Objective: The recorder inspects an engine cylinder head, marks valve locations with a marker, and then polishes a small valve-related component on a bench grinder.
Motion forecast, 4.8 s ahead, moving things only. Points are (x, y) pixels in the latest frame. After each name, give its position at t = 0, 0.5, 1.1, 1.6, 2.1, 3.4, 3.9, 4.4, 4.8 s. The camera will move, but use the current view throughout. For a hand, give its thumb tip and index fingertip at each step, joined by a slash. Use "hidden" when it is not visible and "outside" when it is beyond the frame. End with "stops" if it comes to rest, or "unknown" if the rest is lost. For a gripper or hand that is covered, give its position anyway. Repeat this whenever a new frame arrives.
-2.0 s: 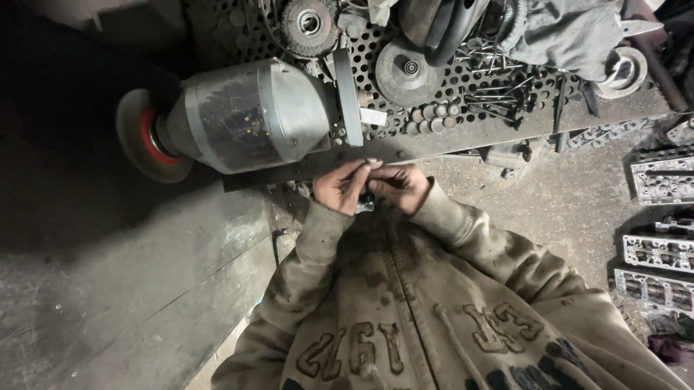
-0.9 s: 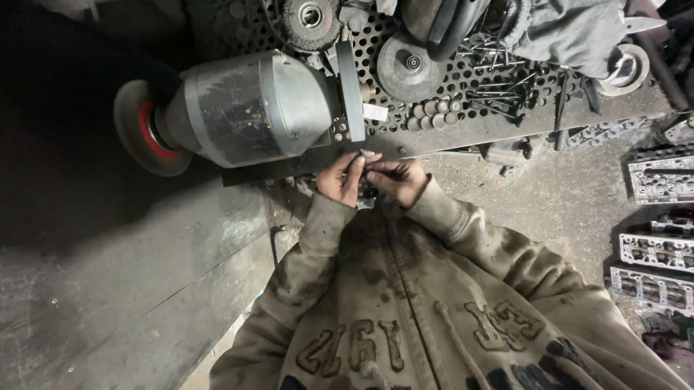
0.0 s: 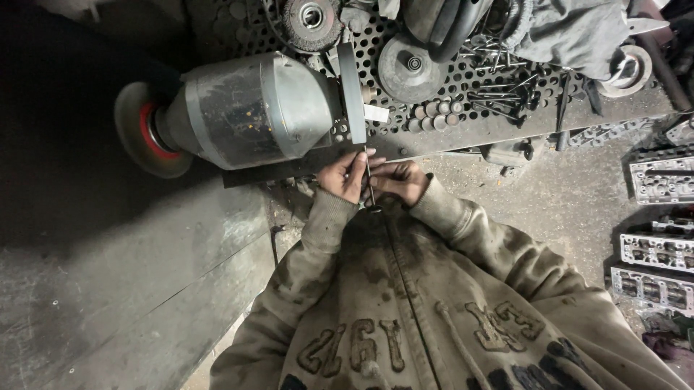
metal engine valve: (370, 182) (368, 179) (369, 178) (367, 177) (370, 164) (370, 166) (370, 164) (378, 163) (469, 163)
left hand: (363, 156)/(373, 153) (363, 152)/(371, 150) (363, 152)/(371, 149) (367, 159)/(370, 153) (365, 156)/(373, 149) (366, 157)/(373, 148) (364, 154)/(369, 146) (371, 160)/(373, 152) (448, 161)/(441, 156)
right hand: (375, 182)/(365, 184) (375, 178)/(364, 182) (373, 181)/(365, 179) (369, 184)/(361, 175) (369, 172)/(381, 166) (370, 173)/(380, 168) (368, 169)/(382, 164) (379, 172)/(377, 170) (487, 166)/(487, 163)

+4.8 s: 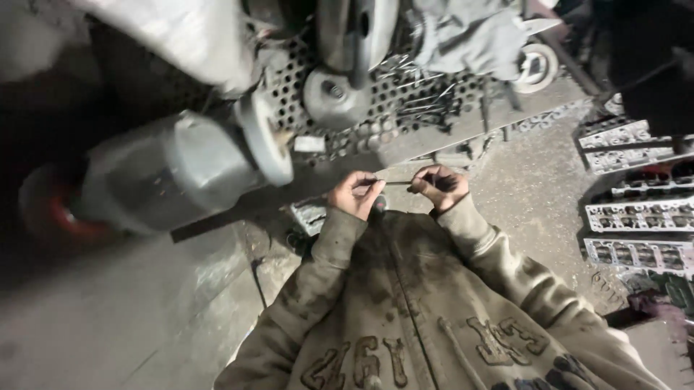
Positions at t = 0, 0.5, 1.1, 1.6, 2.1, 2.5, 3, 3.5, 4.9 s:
metal engine valve: (399, 183) (439, 131) (424, 133) (411, 134) stops
metal engine valve: hidden hidden (411, 153) (321, 231) (310, 220) (304, 219) stops
left hand: (381, 184)/(375, 179) (408, 169)/(404, 165) (379, 177)/(376, 168) (309, 207)/(319, 202) (298, 195)/(306, 189) (294, 192)/(305, 187) stops
right hand: (416, 183)/(417, 179) (434, 136)/(440, 122) (420, 162)/(422, 156) (325, 230)/(315, 234) (314, 219)/(302, 212) (310, 221)/(301, 214) (313, 217)/(306, 214) (307, 214)/(306, 212) (304, 214)/(303, 212)

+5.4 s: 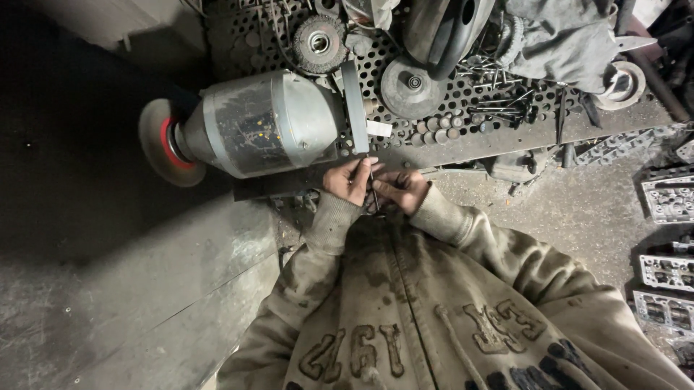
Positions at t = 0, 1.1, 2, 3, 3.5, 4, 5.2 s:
metal engine valve: (373, 187) (375, 187) (374, 184) (374, 191) (385, 199) (376, 191) (376, 184)
left hand: (368, 162)/(374, 159) (368, 160)/(374, 157) (368, 159)/(374, 152) (372, 166)/(376, 162) (383, 199)/(386, 189) (369, 164)/(377, 161) (370, 161)/(375, 161)
right hand: (377, 186)/(372, 188) (378, 185)/(372, 186) (371, 187)/(375, 191) (379, 188)/(372, 189) (388, 208)/(382, 196) (382, 185)/(370, 189) (374, 186)/(371, 180)

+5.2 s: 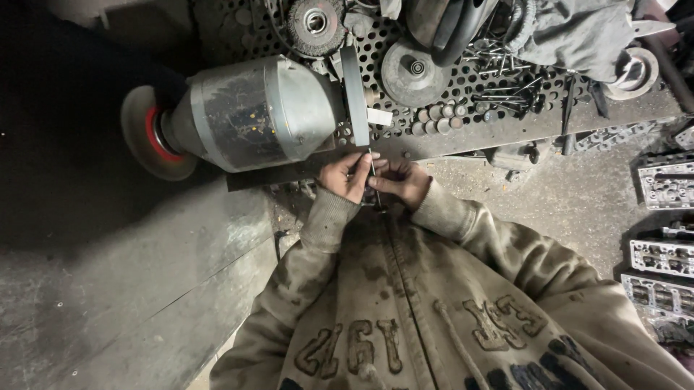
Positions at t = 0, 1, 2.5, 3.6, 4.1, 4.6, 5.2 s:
metal engine valve: (375, 181) (377, 164) (542, 124) (508, 116) stops
metal engine valve: hidden hidden hidden (388, 211) (379, 193) (377, 186) (374, 184)
left hand: (369, 156)/(374, 155) (368, 157)/(372, 150) (474, 169)/(470, 167) (390, 187)/(395, 182) (372, 169)/(377, 159) (372, 160)/(376, 152) (372, 157)/(377, 150)
right hand: (373, 181)/(369, 175) (369, 174)/(379, 170) (540, 130)/(543, 128) (392, 230)/(383, 226) (383, 189)/(371, 186) (381, 184)/(373, 181) (379, 182)/(372, 182)

